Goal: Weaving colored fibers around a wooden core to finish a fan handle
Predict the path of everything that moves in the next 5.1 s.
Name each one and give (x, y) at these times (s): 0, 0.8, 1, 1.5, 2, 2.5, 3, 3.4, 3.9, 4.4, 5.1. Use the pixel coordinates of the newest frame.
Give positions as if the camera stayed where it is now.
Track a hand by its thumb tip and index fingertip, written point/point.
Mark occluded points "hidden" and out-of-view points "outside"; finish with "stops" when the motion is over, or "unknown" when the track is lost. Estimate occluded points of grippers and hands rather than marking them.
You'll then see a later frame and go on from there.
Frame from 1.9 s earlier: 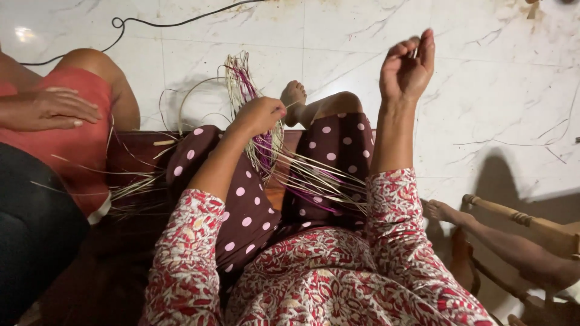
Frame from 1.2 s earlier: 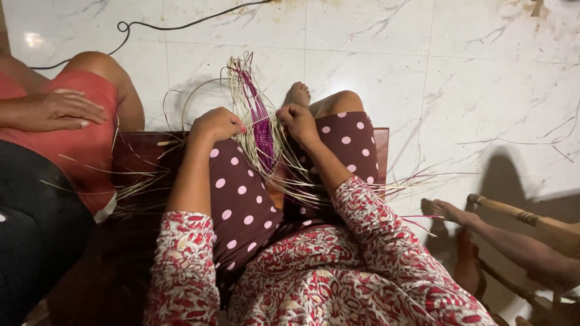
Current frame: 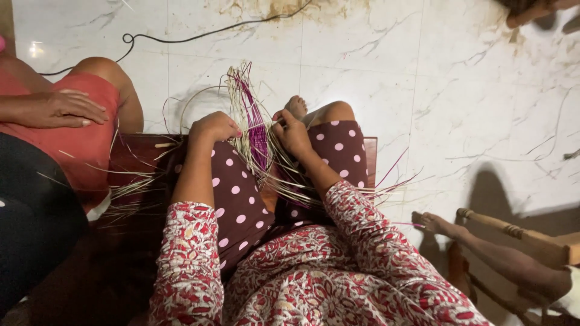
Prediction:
left hand: (239, 135)/(239, 133) (242, 134)/(235, 131) (243, 135)/(235, 131) (240, 130)/(235, 126) (181, 156)/(187, 155) (171, 157)/(171, 155) (159, 183)/(162, 183) (166, 200)/(174, 199) (166, 197)/(178, 198) (174, 205)/(180, 213) (169, 169)/(161, 162)

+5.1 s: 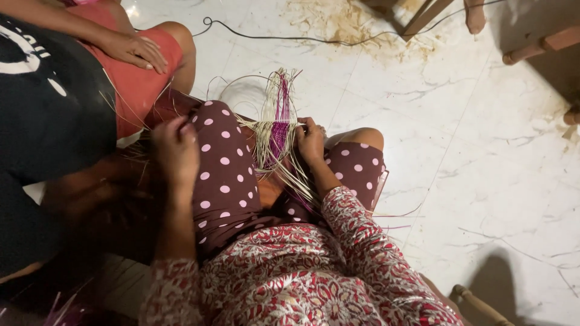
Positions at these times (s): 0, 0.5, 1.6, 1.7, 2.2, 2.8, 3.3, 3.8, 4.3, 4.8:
cream and purple woven fiber fan: (279, 136) (282, 139) (285, 143) (286, 145) (284, 144) (284, 141) (287, 145) (285, 142) (282, 138) (280, 135)
left hand: (188, 126)/(185, 118) (290, 121)/(289, 124) (186, 132)/(189, 137) (196, 134)/(196, 136) (192, 136)/(197, 136) (262, 120)/(263, 112) (264, 139)/(266, 132) (261, 132)/(263, 129) (262, 125)/(266, 125) (257, 129)/(260, 125)
right hand: (298, 127)/(298, 121) (302, 130)/(302, 123) (306, 136)/(304, 129) (306, 137)/(304, 130) (303, 138)/(302, 129) (302, 137)/(302, 132) (306, 139)/(305, 132) (306, 138)/(304, 131) (260, 133)/(262, 131) (272, 106)/(271, 109)

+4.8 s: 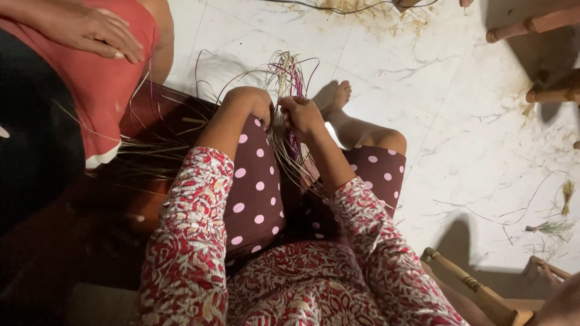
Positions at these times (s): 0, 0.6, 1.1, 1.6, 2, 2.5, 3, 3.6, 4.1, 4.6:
left hand: (264, 129)/(264, 121) (267, 124)/(265, 116) (263, 116)/(262, 115) (269, 116)/(266, 117) (267, 122)/(263, 117) (265, 123)/(264, 117) (267, 122)/(266, 117) (266, 118)/(268, 118) (269, 121)/(266, 115) (271, 117)/(269, 118)
right hand: (280, 100)/(279, 104) (272, 113)/(275, 115) (264, 128)/(265, 133) (267, 129)/(271, 130) (278, 96)/(279, 109) (274, 113)/(279, 118) (272, 122)/(276, 139) (272, 128)/(279, 133) (273, 113)/(279, 112) (269, 128)/(276, 129)

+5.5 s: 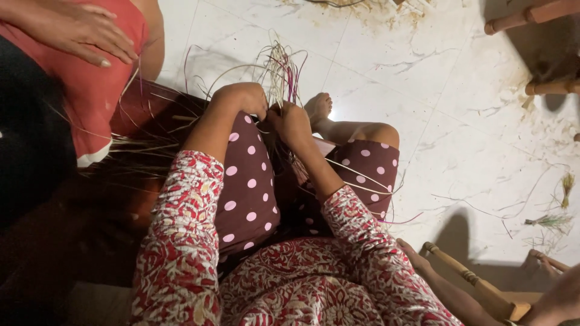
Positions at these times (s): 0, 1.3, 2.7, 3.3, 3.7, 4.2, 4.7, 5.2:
right hand: (270, 114)/(271, 113) (278, 106)/(281, 119) (273, 106)/(276, 116) (273, 116)/(277, 115) (266, 128)/(277, 129) (270, 126)/(279, 126) (277, 108)/(288, 115) (275, 114)/(286, 115)

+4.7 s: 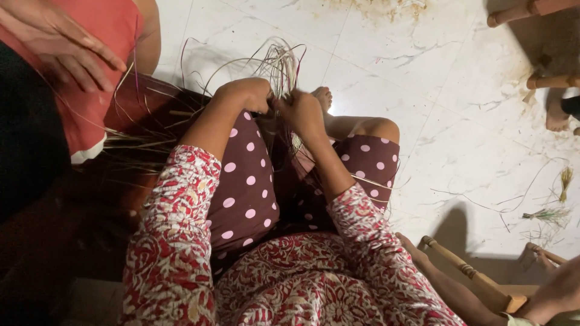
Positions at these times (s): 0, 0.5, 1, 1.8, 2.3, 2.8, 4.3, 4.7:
left hand: (268, 110)/(262, 106) (266, 114)/(266, 110) (265, 113)/(266, 110) (279, 91)/(280, 92) (245, 13)/(253, 18) outside (249, 111)/(242, 106) (258, 100)/(251, 103)
right hand: (276, 103)/(287, 110) (274, 108)/(284, 110) (267, 122)/(278, 122) (277, 149)/(281, 153) (317, 191)/(317, 188) (379, 229)/(365, 223) (303, 127)/(299, 117) (304, 127)/(300, 119)

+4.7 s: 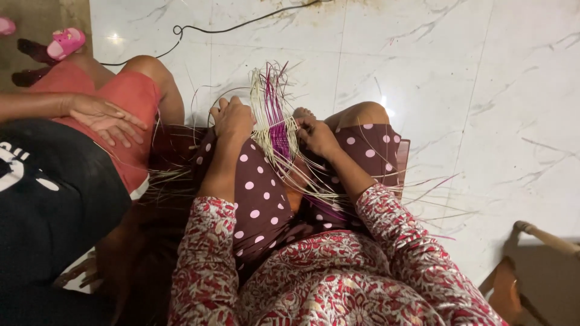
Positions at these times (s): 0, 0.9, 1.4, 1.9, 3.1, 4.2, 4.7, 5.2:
left hand: (253, 117)/(250, 122) (244, 89)/(244, 90) (268, 118)/(253, 102) (286, 106)/(282, 110) (264, 84)/(262, 81) (233, 121)/(229, 123) (213, 192)/(201, 179) (211, 199)/(202, 193)

